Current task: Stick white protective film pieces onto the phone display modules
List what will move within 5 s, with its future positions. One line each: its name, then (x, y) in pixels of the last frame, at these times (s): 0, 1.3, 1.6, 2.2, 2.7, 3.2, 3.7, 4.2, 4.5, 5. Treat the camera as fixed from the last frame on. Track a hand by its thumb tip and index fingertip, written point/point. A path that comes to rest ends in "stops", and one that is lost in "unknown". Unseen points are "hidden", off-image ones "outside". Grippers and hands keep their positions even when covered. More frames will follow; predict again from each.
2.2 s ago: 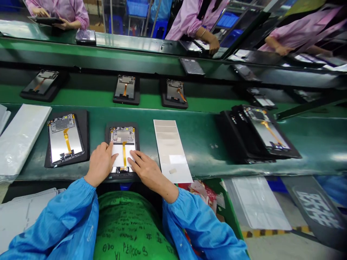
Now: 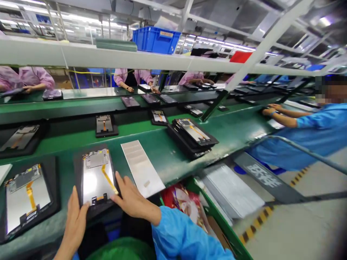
small translucent film piece: (146, 183) (145, 185) (146, 185) (146, 185) (142, 183) (97, 172) (87, 174) (86, 172) (87, 170) (87, 168)
left hand: (86, 199)/(75, 186) (104, 203)/(108, 194) (105, 204)/(109, 194) (105, 204)/(108, 195) (105, 205)/(108, 196) (87, 186)/(89, 178) (84, 186)/(90, 176) (85, 184)/(91, 173) stops
right hand: (112, 196)/(116, 172) (150, 187)/(148, 184) (150, 185)/(148, 184) (150, 184)/(148, 186) (147, 184)/(145, 186) (103, 170)/(101, 170) (93, 171)/(93, 172) (91, 168)/(92, 169) (92, 166)/(91, 166) (91, 162)/(91, 162)

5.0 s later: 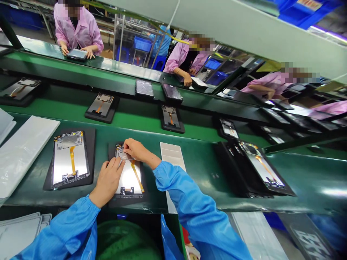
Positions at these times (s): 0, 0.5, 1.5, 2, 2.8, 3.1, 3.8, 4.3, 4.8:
white rectangular pack with black edge: hidden hidden outside outside (176, 206) (186, 208) (197, 212) (196, 215) (198, 251)
left hand: (118, 170)/(125, 161) (119, 170)/(124, 162) outside unknown

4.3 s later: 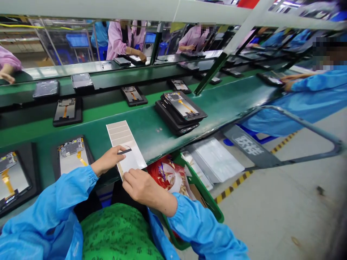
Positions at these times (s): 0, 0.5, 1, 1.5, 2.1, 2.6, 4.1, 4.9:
white rectangular pack with black edge: (128, 163) (130, 186) (102, 176) (53, 187) (72, 165) (72, 166) (74, 165) (75, 165)
left hand: (126, 157)/(128, 153) (126, 165)/(131, 170) (92, 173)/(98, 164) (41, 191)/(40, 182) (66, 166)/(63, 160) (67, 165)/(65, 158) (68, 167)/(67, 157) (68, 168)/(66, 158)
right hand: (127, 182)/(129, 186) (170, 170)/(170, 172) (113, 191)/(102, 183) (82, 159)/(85, 157) (82, 154)/(79, 153) (82, 168)/(74, 159) stops

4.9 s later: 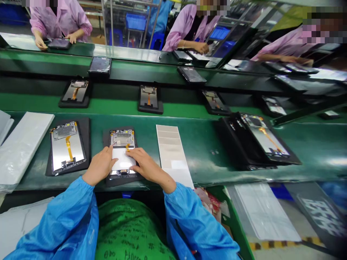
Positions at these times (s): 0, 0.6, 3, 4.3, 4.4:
display module with orange ribbon on black pad: (123, 153) (122, 155) (251, 70) hidden hidden
display module with orange ribbon on black pad: (149, 97) (149, 97) hidden (153, 128) (131, 150)
left hand: (115, 158)/(114, 147) (112, 158)/(104, 148) unknown
right hand: (131, 168)/(124, 153) (143, 164)/(139, 159) (258, 87)/(256, 82) (165, 146)/(168, 138) (144, 170)/(148, 158)

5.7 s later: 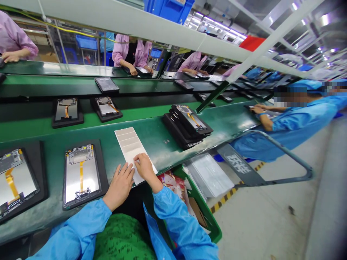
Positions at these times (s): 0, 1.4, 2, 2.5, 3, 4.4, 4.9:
small translucent film piece: (133, 157) (75, 159) (75, 160) (75, 157) (77, 158) hidden hidden
left hand: (132, 179)/(136, 169) (64, 179)/(74, 167) (66, 178)/(78, 164) (69, 173)/(78, 162) (72, 172)/(77, 164) unknown
right hand: (137, 162)/(134, 159) (80, 159)/(79, 161) (78, 159)/(79, 160) (79, 158)/(79, 153) (78, 159)/(79, 154) unknown

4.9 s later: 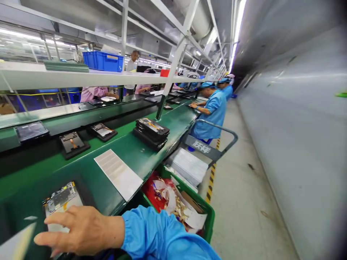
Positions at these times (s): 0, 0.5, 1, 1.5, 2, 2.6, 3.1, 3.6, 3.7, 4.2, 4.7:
white rectangular pack with black edge: hidden (120, 200) (122, 199) (117, 202) (122, 200) (124, 202) (128, 201) (128, 203) (131, 204) (129, 198) (136, 209)
tan adhesive liner strip: hidden (129, 189) (132, 193) (126, 197) (131, 195) (134, 195) (137, 195) (173, 193) (169, 195) hidden hidden
tan adhesive liner strip: hidden (109, 199) (112, 199) (107, 207) (113, 203) (115, 206) (119, 204) (119, 209) (121, 211) (123, 205) (142, 193)
right hand: (55, 248)/(50, 235) (133, 209)/(131, 204) (137, 204)/(135, 208) (134, 210)/(133, 213) (136, 205)/(136, 209) (151, 188)/(149, 188) (143, 205)/(141, 209) (173, 196)/(174, 199) (170, 197)/(171, 200) (133, 217)/(132, 221) (151, 193)/(151, 194)

